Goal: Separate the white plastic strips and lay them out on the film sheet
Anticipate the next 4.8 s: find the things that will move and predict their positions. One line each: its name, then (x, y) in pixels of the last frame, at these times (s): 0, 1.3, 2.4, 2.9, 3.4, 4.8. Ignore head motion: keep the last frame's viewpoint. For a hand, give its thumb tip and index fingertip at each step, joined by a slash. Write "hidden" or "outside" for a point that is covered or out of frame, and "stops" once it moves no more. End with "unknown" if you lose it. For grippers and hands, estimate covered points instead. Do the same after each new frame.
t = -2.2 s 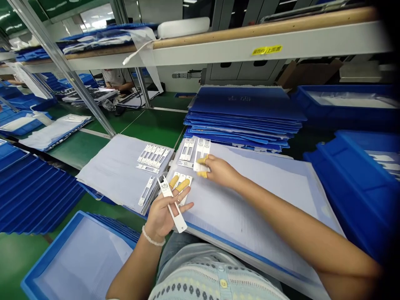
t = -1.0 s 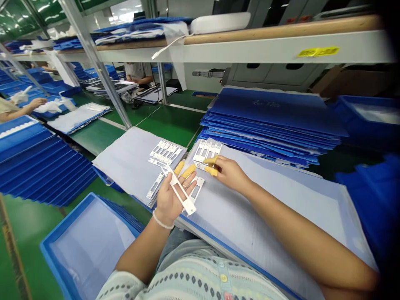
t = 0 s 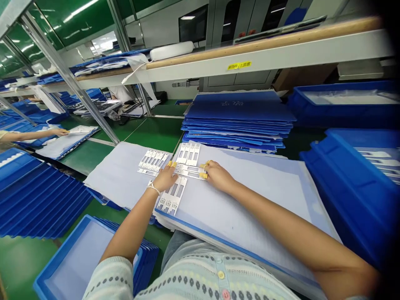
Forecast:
pair of white plastic strips: hidden (397, 156) (381, 167) (389, 165) outside (231, 210)
white plastic strip: hidden hidden hidden hidden outside (209, 210)
left hand: (181, 173)/(179, 165) (192, 154)/(188, 146) (194, 164)/(186, 154) (208, 184)/(207, 168) (224, 195)/(224, 176) (223, 213)/(233, 186)
right hand: (202, 174)/(201, 169) (397, 164)/(386, 162) outside/(379, 165) outside/(386, 169) outside (257, 251)/(250, 205)

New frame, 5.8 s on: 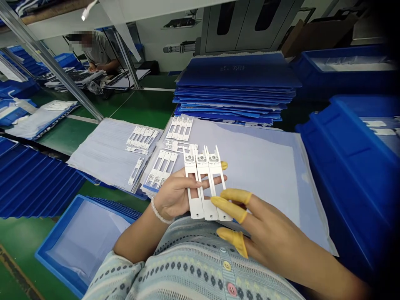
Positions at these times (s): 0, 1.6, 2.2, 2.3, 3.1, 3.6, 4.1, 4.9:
pair of white plastic strips: (212, 183) (197, 133) (197, 134) (196, 135) (196, 134) (196, 130) stops
white plastic strip: (193, 183) (145, 144) (181, 111) (181, 112) (169, 121) (167, 121) (198, 170) (240, 112)
left hand: (206, 185)/(217, 164) (154, 140)/(159, 132) (183, 113)/(183, 114) (184, 115)/(183, 115) (171, 122)/(171, 123) (175, 119)/(180, 117) (191, 150)/(207, 144) unknown
right hand: (224, 226)/(211, 203) (199, 128)/(195, 126) (196, 106)/(191, 112) (196, 107)/(191, 113) (206, 125)/(204, 122) (201, 133)/(200, 124) (205, 195)/(200, 188) (231, 126)/(233, 120)

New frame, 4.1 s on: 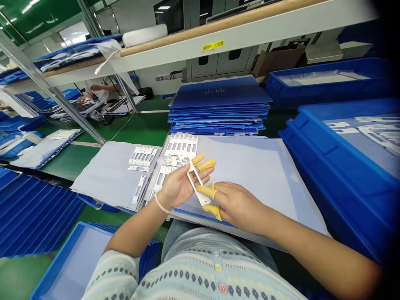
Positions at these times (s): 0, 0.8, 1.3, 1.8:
white plastic strip: (197, 181) (227, 127) (226, 130) (207, 145)
right hand: (206, 203)/(200, 198) (222, 139)/(222, 134) (220, 141)/(222, 136) (206, 160)/(205, 153)

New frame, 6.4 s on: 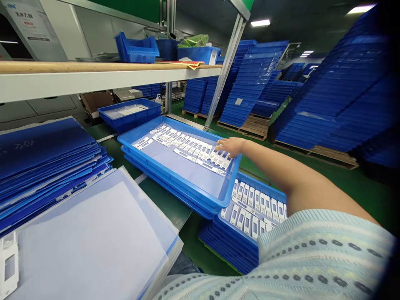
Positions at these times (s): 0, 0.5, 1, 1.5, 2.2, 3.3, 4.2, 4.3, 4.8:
pair of white plastic strips: (223, 158) (193, 147) outside outside hidden hidden (31, 256) stops
pair of white plastic strips: (214, 155) (187, 151) outside outside hidden hidden hidden hidden hidden
right hand: (231, 156)/(216, 151) (201, 154)/(197, 134) outside/(58, 278) outside outside outside (46, 272)/(38, 266) (47, 271)/(40, 264) (47, 274)/(39, 265)

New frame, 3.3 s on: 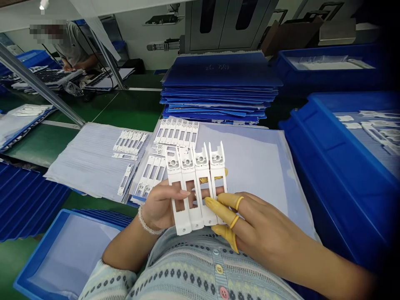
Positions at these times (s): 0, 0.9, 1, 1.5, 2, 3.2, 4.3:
pair of white plastic strips: (212, 185) (202, 137) (203, 136) stops
pair of white plastic strips: (186, 190) (165, 187) (164, 186) (165, 186) (175, 178) (193, 183) (216, 136)
left hand: (191, 193)/(215, 173) (169, 178)/(175, 176) (169, 179)/(173, 178) (165, 173)/(171, 173) (179, 185)/(188, 144) (200, 201)/(216, 183) (190, 181)/(193, 168)
right hand: (222, 222)/(207, 208) (199, 150)/(198, 144) (200, 150)/(198, 144) (200, 152)/(198, 144) (192, 213)/(180, 191) (216, 217)/(198, 211) (216, 152)/(211, 142)

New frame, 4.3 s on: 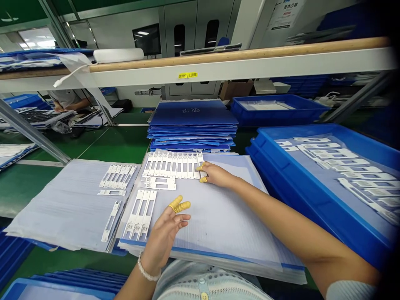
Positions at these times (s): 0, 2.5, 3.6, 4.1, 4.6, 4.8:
pair of white plastic strips: hidden outside (202, 203) (219, 224) (221, 228) (221, 230)
pair of white plastic strips: hidden outside (175, 216) (183, 235) (187, 238) (188, 240)
left hand: (179, 214)/(181, 200) (212, 214)/(206, 203) (181, 221)/(193, 187) (188, 255)/(201, 244) unknown
right hand: (201, 180)/(195, 171) outside (230, 230)/(217, 196) (253, 275)/(237, 214) outside/(257, 222) (252, 283)/(244, 253)

